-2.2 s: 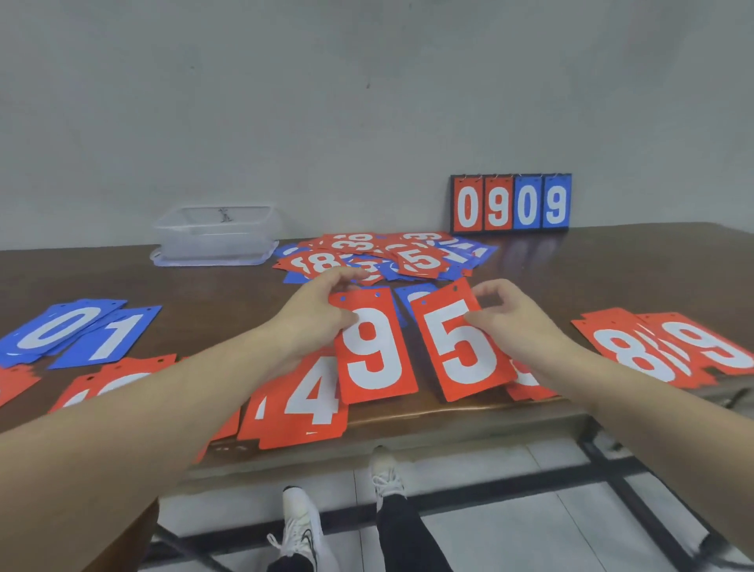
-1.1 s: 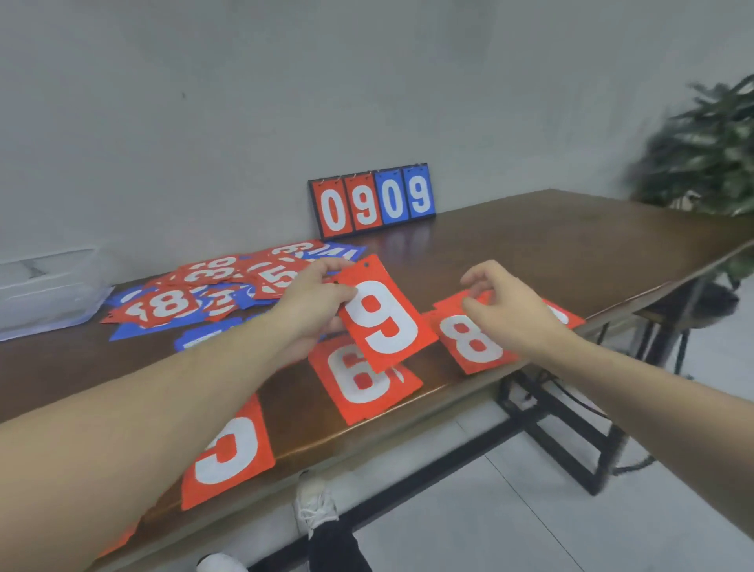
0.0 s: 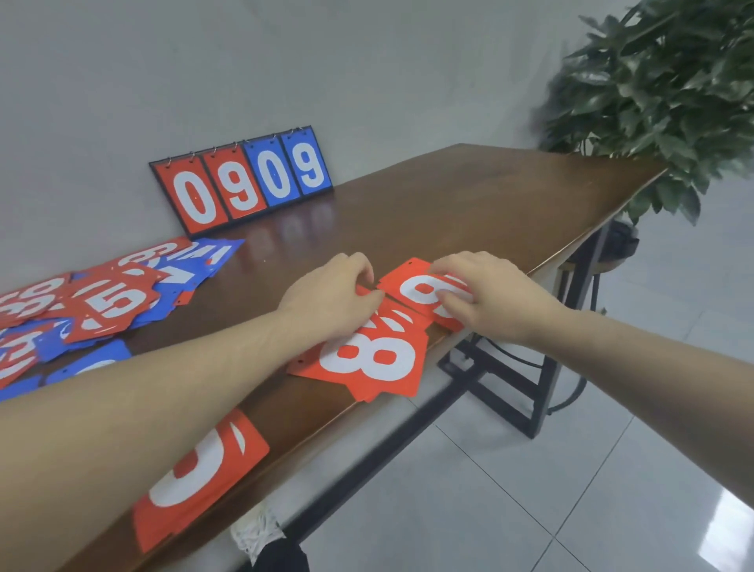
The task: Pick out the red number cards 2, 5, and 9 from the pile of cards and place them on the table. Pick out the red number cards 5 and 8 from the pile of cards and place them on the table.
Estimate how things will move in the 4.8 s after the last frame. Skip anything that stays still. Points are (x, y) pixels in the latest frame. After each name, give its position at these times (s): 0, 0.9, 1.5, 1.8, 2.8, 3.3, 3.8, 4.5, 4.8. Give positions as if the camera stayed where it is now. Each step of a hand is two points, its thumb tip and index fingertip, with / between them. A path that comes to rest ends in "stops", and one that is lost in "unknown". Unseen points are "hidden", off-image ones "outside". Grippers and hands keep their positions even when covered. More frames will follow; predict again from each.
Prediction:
stack of red number 8 cards: (368, 354) (366, 324) (376, 323) (398, 297) stops
red number card 5: (114, 302) (114, 302) (114, 302) (114, 302) (115, 308) (114, 312) (85, 294) outside outside
left hand: (384, 288)/(370, 283) (341, 321)/(341, 295) (351, 317)/(351, 285) (214, 318)/(223, 298) outside outside outside outside outside
right hand: (441, 291)/(429, 275) (374, 333)/(365, 299) (355, 314)/(353, 288) (258, 323)/(253, 294) (76, 323)/(119, 304) (81, 324)/(111, 277) (89, 306)/(55, 235) outside outside

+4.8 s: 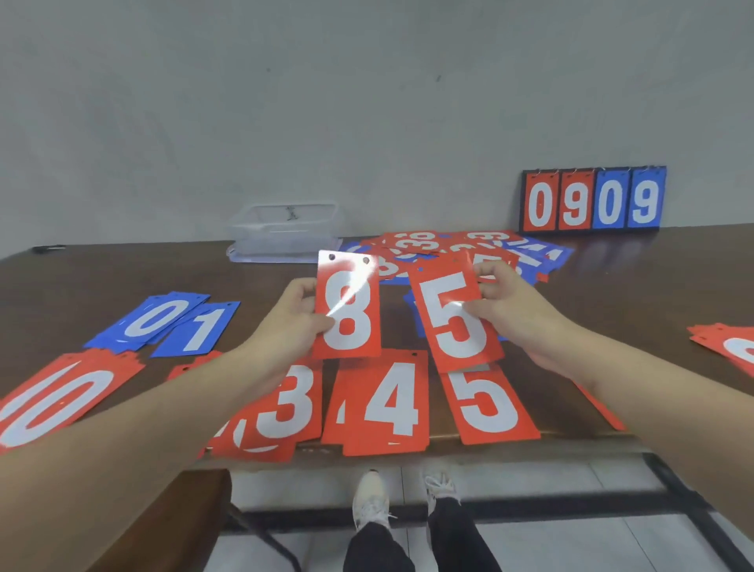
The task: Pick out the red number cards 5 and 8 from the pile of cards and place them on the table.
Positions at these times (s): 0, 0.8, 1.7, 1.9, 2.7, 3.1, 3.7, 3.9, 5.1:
red number card 8: (348, 305) (507, 313) (496, 302) (563, 314) outside outside stops
red number card 5: (455, 311) (636, 347) (482, 401) stops
red number card 8: hidden (372, 265) (372, 265) (372, 265) (372, 265) (372, 265) (372, 265) (378, 264) (397, 241)
red number card 5: hidden hidden (490, 268) (490, 268) (490, 268) (490, 268) (490, 268) (489, 267) (503, 239)
left hand: (334, 319)/(329, 287) (484, 289)/(473, 248) (464, 281)/(448, 250) (526, 293)/(506, 262) (737, 328)/(738, 325) (663, 305)/(665, 294) (423, 262)/(418, 252) (395, 262)/(379, 252) (394, 255)/(386, 195)
right hand: (456, 301)/(464, 277) (658, 317)/(641, 294) (527, 349)/(523, 315) (623, 332)/(619, 311) outside (753, 332)/(738, 318) (514, 279)/(516, 265) (489, 272)/(497, 251) (509, 263)/(535, 213)

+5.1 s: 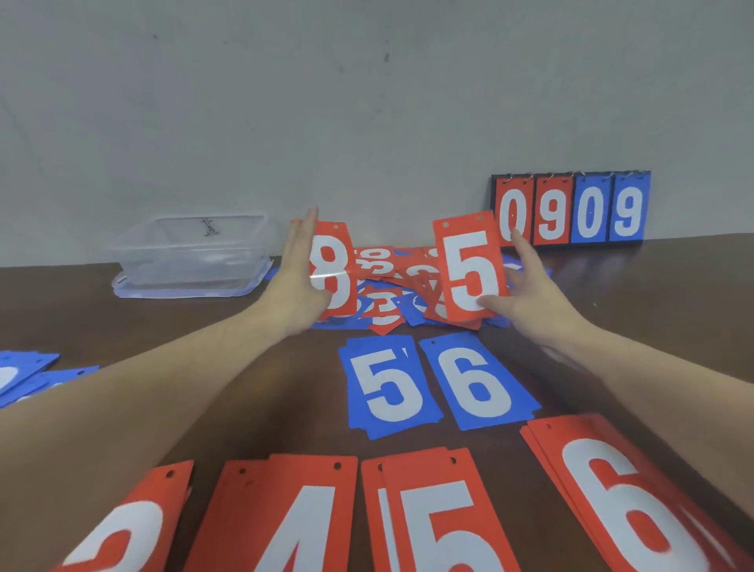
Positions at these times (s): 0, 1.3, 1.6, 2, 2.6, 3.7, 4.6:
red number card 8: (331, 270) (255, 400) (298, 411) (463, 382) outside outside outside
red number card 5: (470, 267) (442, 469) (438, 503) (432, 514) stops
red number card 8: hidden hidden hidden (311, 300) (311, 300) (311, 300) (326, 297)
left hand: (327, 290)/(312, 209) (208, 431)/(215, 350) (266, 438)/(254, 388) (462, 408)/(423, 289) outside (437, 322)/(438, 305) (328, 301)/(305, 272)
right hand: (478, 301)/(510, 233) (442, 474)/(444, 367) (437, 502)/(447, 403) (649, 456)/(622, 388) outside (564, 338)/(550, 315) (442, 310)/(461, 274)

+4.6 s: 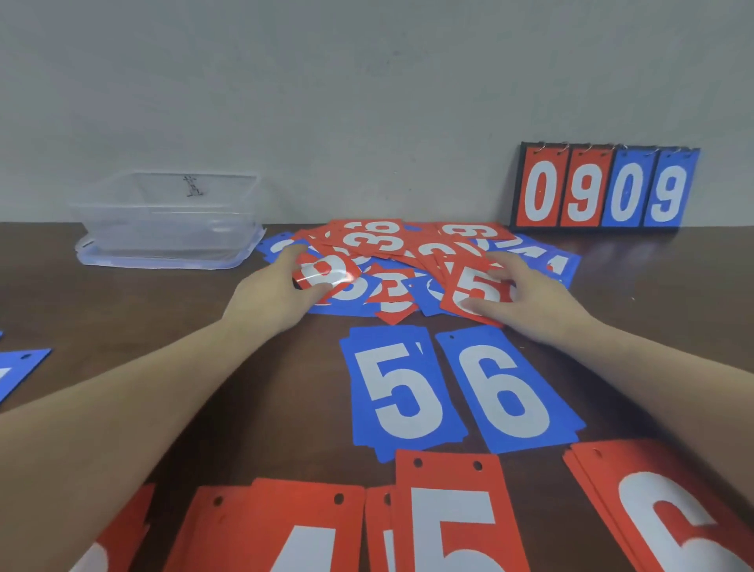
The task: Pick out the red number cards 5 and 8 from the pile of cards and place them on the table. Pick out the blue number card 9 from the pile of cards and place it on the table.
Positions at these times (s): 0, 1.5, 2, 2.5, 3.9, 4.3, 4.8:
red number card 8: (326, 275) (380, 268) (330, 357) outside outside outside outside
red number card 5: (477, 291) (468, 253) (489, 366) (467, 560) hidden (450, 556) (450, 556)
left hand: (329, 280)/(303, 244) (358, 307)/(331, 199) (292, 344)/(316, 317) (291, 471)/(275, 358) outside (668, 385)/(673, 368) (359, 291)/(358, 279)
right hand: (462, 299)/(483, 256) (489, 294)/(511, 216) (523, 361)/(530, 357) outside/(515, 564) outside outside (510, 315)/(507, 298)

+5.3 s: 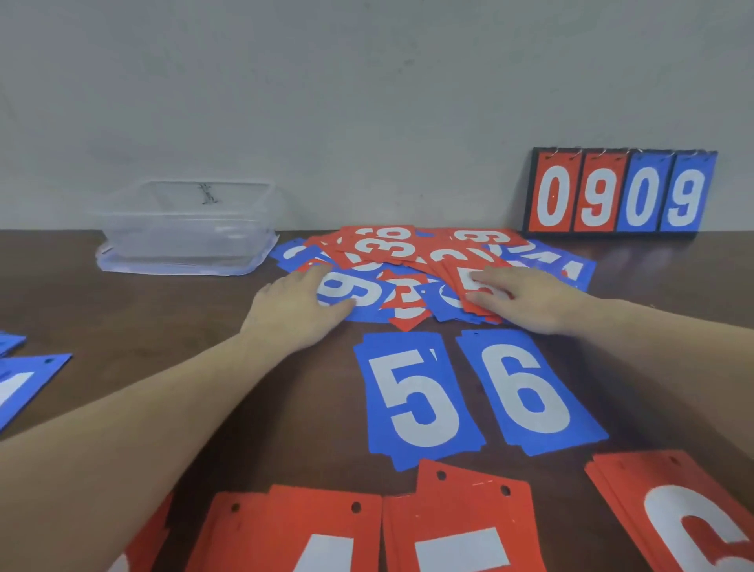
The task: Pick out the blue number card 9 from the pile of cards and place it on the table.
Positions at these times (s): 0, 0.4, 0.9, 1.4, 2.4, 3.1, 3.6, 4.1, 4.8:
blue number card 9: (348, 290) (354, 298) (353, 282) (355, 295) (364, 426) (625, 416) outside outside outside
red number card 5: (481, 285) (484, 292) (503, 265) (510, 279) (470, 554) stops
left hand: (352, 293)/(329, 265) (360, 296)/(328, 259) (349, 283)/(332, 253) (357, 301)/(337, 257) (379, 520)/(320, 345) (628, 482)/(603, 400) outside outside outside
right hand: (465, 293)/(470, 277) (473, 303)/(475, 264) (490, 288)/(502, 232) (518, 304)/(537, 228) (514, 547)/(512, 436) outside outside outside outside

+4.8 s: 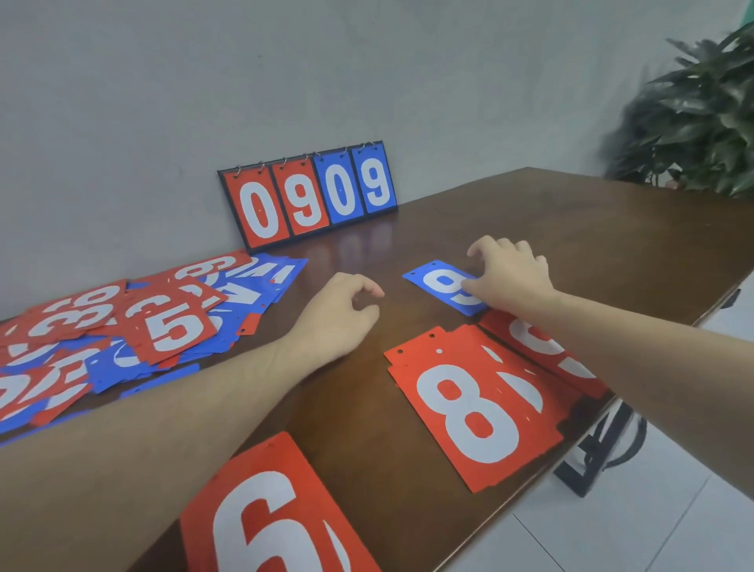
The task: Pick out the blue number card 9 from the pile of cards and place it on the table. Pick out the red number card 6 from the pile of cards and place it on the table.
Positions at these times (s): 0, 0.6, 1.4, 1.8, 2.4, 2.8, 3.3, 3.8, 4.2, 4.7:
red number card 6: (12, 389) (12, 389) outside outside outside outside outside outside outside (285, 521)
red number card 5: (172, 331) (172, 331) (168, 330) (165, 336) (152, 322) (116, 415) outside outside outside outside
left hand: (373, 304)/(384, 295) (205, 343)/(218, 330) outside outside outside outside outside outside outside (228, 533)/(212, 447)
right hand: (466, 281)/(471, 256) (285, 324)/(278, 317) (151, 334)/(187, 315) (136, 353)/(168, 305) (148, 317)/(143, 234) (88, 433)/(127, 325) outside outside (192, 516)/(193, 494) (351, 452)/(353, 435)

